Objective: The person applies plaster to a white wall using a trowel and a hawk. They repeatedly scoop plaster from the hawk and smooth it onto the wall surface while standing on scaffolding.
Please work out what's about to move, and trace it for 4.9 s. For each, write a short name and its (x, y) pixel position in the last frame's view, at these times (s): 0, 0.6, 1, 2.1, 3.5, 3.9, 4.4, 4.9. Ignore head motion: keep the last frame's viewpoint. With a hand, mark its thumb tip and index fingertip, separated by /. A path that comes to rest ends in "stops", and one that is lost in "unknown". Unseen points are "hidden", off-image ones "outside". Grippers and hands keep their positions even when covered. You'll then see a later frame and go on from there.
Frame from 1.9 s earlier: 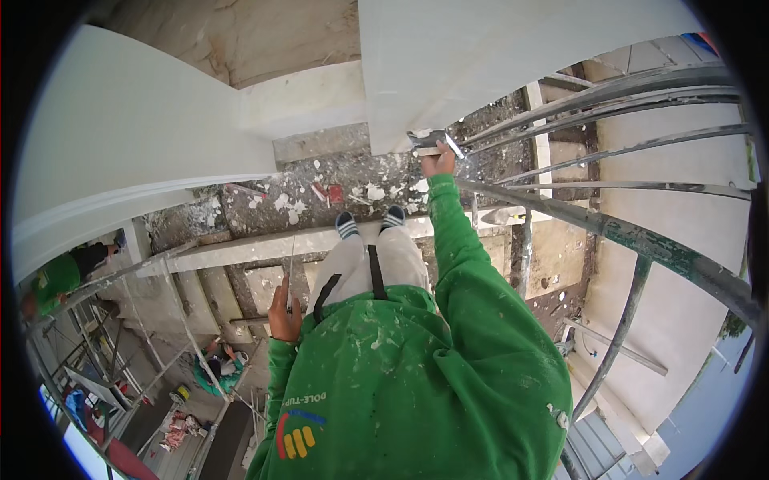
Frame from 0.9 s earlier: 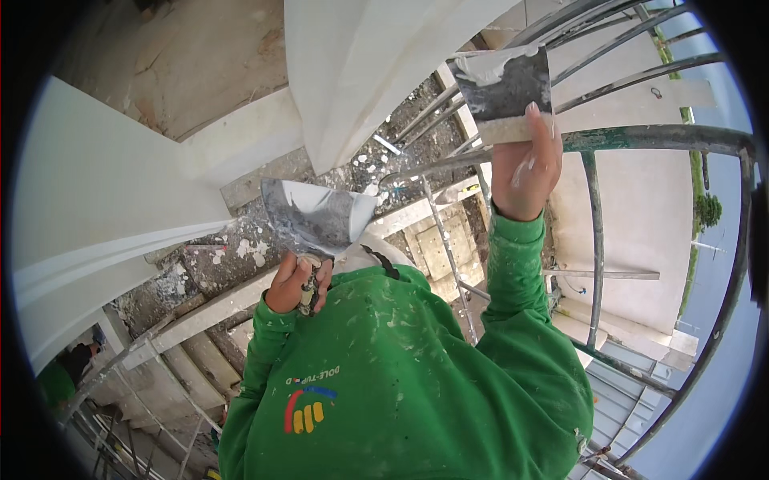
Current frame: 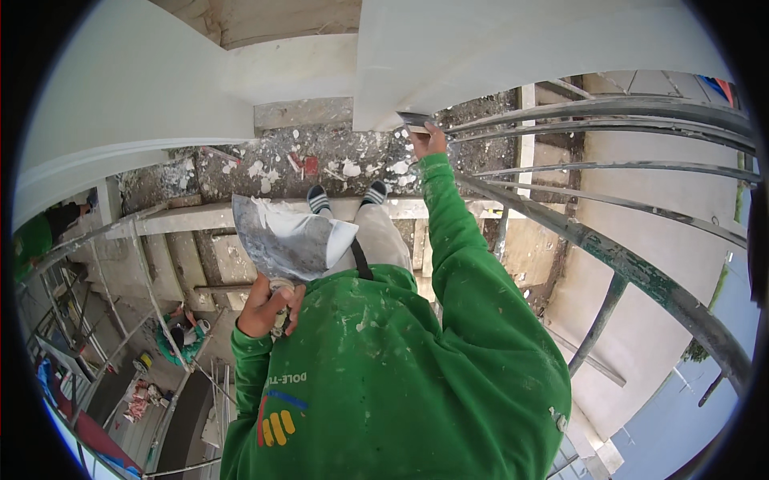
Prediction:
small rectangular plastering scraper: (416, 121) (469, 103) (480, 144) (482, 95) (416, 118) (490, 88) hidden (437, 234)
wide putty knife with handle (hawk): (288, 244) (283, 214) (281, 214) (277, 221) (284, 244) (291, 221) (298, 246) (327, 275)
left hand: (287, 288)/(291, 256) (273, 262)/(286, 228) (268, 264)/(282, 231) (266, 269)/(276, 233) (280, 293)/(288, 254) (272, 271)/(292, 234) (267, 287)/(293, 267) (265, 310)/(323, 277)
right hand: (427, 124)/(423, 120) (493, 104)/(483, 95) (498, 158)/(495, 148) (508, 96)/(495, 83) (429, 119)/(428, 113) (524, 102)/(513, 85) unknown

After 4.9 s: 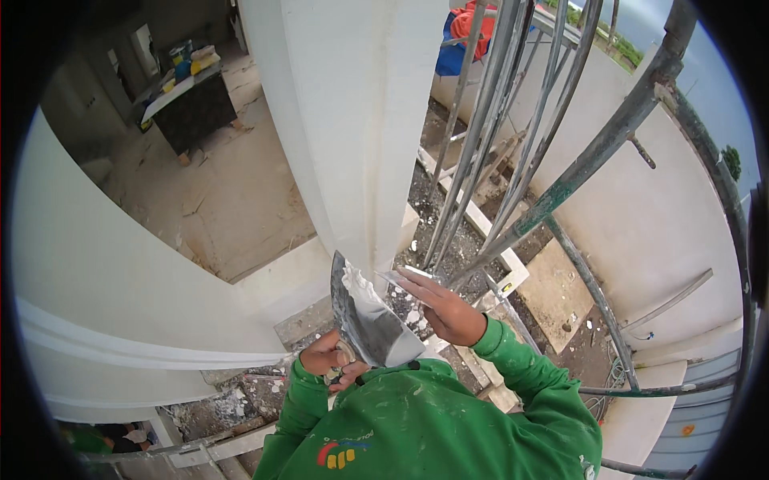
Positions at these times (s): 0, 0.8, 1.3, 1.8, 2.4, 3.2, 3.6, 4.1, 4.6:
small rectangular plastering scraper: (406, 280) hidden hidden (419, 113) (389, 229) (412, 285) (425, 286) (442, 292) (401, 260)
wide putty knife with handle (hawk): (367, 324) (340, 294) (318, 309) (314, 320) (318, 328) (352, 338) (394, 304) (371, 294) (369, 302)
left hand: (342, 355)/(367, 332) (336, 328)/(340, 311) (319, 345)/(320, 317) (312, 349)/(316, 333) (315, 343)/(319, 337) (347, 353)/(356, 349) (373, 336)/(387, 334) (348, 308)/(364, 285) (352, 341)/(374, 321)

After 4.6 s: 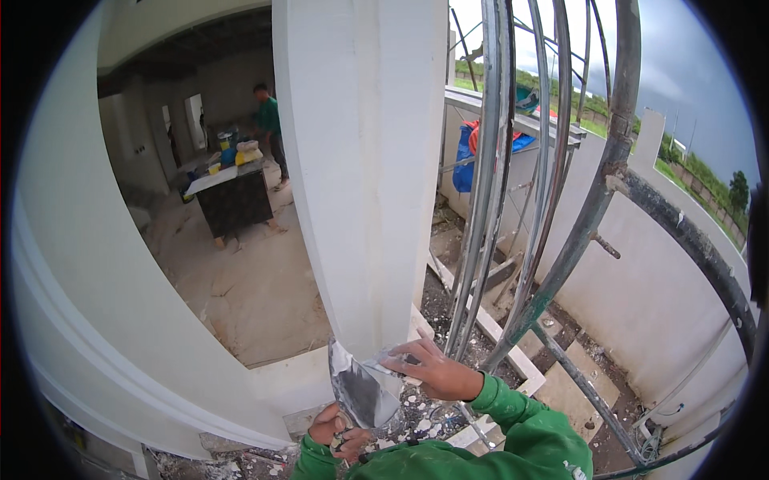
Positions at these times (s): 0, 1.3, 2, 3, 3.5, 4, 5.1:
small rectangular plastering scraper: (390, 362) (435, 201) outside outside (450, 231) (354, 410) (419, 332)
wide putty knife with handle (hawk): (361, 391) (336, 395) (339, 371) (336, 354) (296, 377) (323, 402) (353, 378)
left hand: (341, 419)/(364, 407) (335, 423)/(353, 411) (367, 397)/(348, 371) (328, 356)/(334, 347) (305, 409)/(312, 408) (310, 405)/(316, 395) (356, 405)/(361, 405)
right hand: (417, 373)/(388, 359) (464, 228)/(450, 178) (479, 0)/outside outside (462, 235)/(462, 243) (351, 400)/(344, 392) (432, 327)/(419, 327)

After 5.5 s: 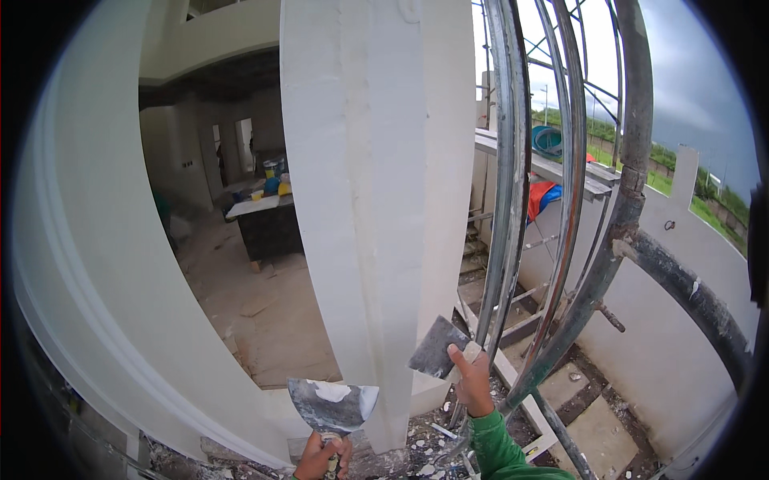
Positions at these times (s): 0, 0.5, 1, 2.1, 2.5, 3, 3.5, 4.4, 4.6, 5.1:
small rectangular plastering scraper: (445, 350) (524, 76) (425, 25) (419, 3) outside outside outside (433, 18) (429, 27) (425, 33)
wide putty knife with handle (hawk): (332, 408) (303, 411) (293, 410) (297, 402) (299, 398) (296, 395) (294, 396) (296, 405) (295, 405) (297, 397)
left hand: (337, 439)/(339, 429) (310, 439)/(313, 429) (298, 433)/(305, 439) (302, 426)/(306, 427) (306, 423)/(308, 424) (303, 419)/(307, 421) (300, 420)/(304, 412) (304, 429)/(307, 427) (302, 430)/(307, 431) (303, 422)/(308, 423)
right hand: (452, 350)/(453, 346) (522, 84)/(522, 70) (441, 37)/(411, 13) (443, 34)/(413, 9) (443, 13)/outside (442, 14)/outside (443, 13)/outside (452, 33)/(425, 10) (457, 49)/(423, 24) (450, 55)/(417, 31)

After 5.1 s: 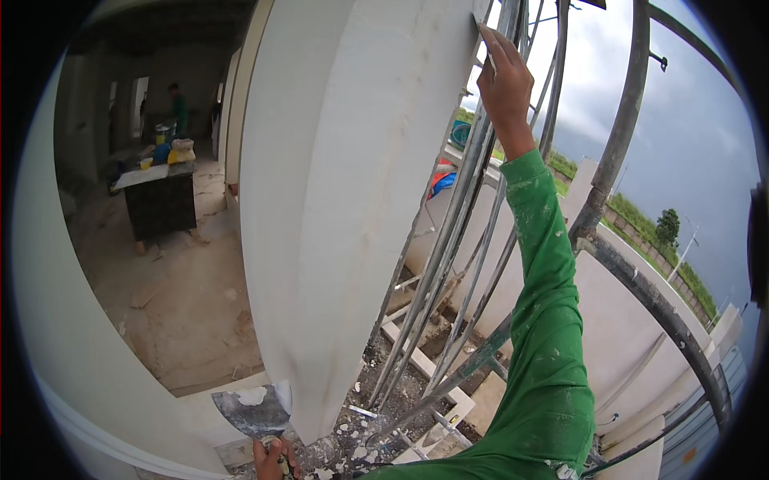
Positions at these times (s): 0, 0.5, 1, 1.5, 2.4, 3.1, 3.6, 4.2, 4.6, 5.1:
small rectangular plastering scraper: (479, 29) (486, 24) (482, 22) (485, 15) (486, 12) (485, 2) (490, 6) outside stops
right hand: (486, 55)/(479, 25) (492, 41)/(484, 19) (493, 43)/(485, 20) (490, 38)/(484, 17) (496, 31)/(490, 10) (493, 22)/(486, 1) (497, 23)/(491, 2) (500, 9)/outside stops

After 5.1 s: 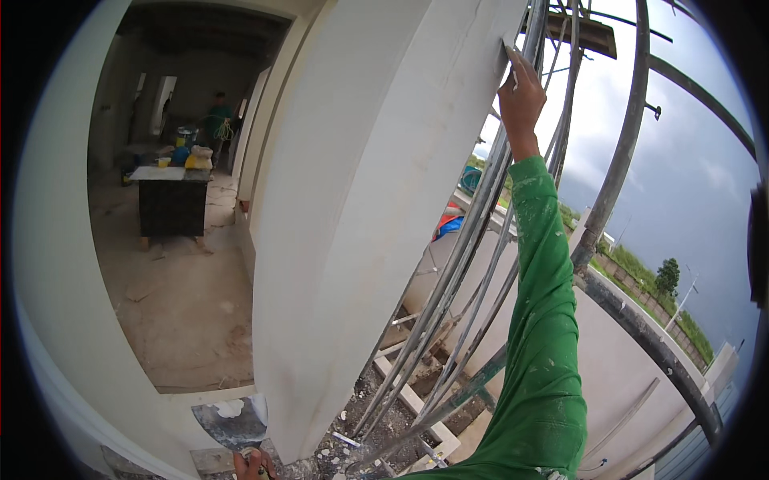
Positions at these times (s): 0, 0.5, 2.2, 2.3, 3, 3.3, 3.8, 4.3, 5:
small rectangular plastering scraper: (508, 54) (509, 32) (329, 455) (343, 457) (343, 459) (373, 419) (511, 112) (426, 250) (349, 361)
wide putty knife with handle (hawk): (233, 424) (231, 437) (290, 479) (311, 476) (308, 476) (265, 445) (262, 443) (231, 453) (232, 471)
left hand: (251, 451)/(254, 449) (250, 463)/(255, 465) outside/(281, 472) outside/(303, 468) outside (291, 473)/(288, 470) (285, 471)/(285, 472) (261, 477)/outside outside
right hand: (512, 70)/(509, 46) (514, 58)/(513, 30) (345, 457)/(331, 445) (343, 452)/(321, 449) (354, 476)/(332, 461) (382, 415)/(370, 408) (523, 136)/(518, 105) (484, 174)/(479, 133) (355, 376)/(343, 357)

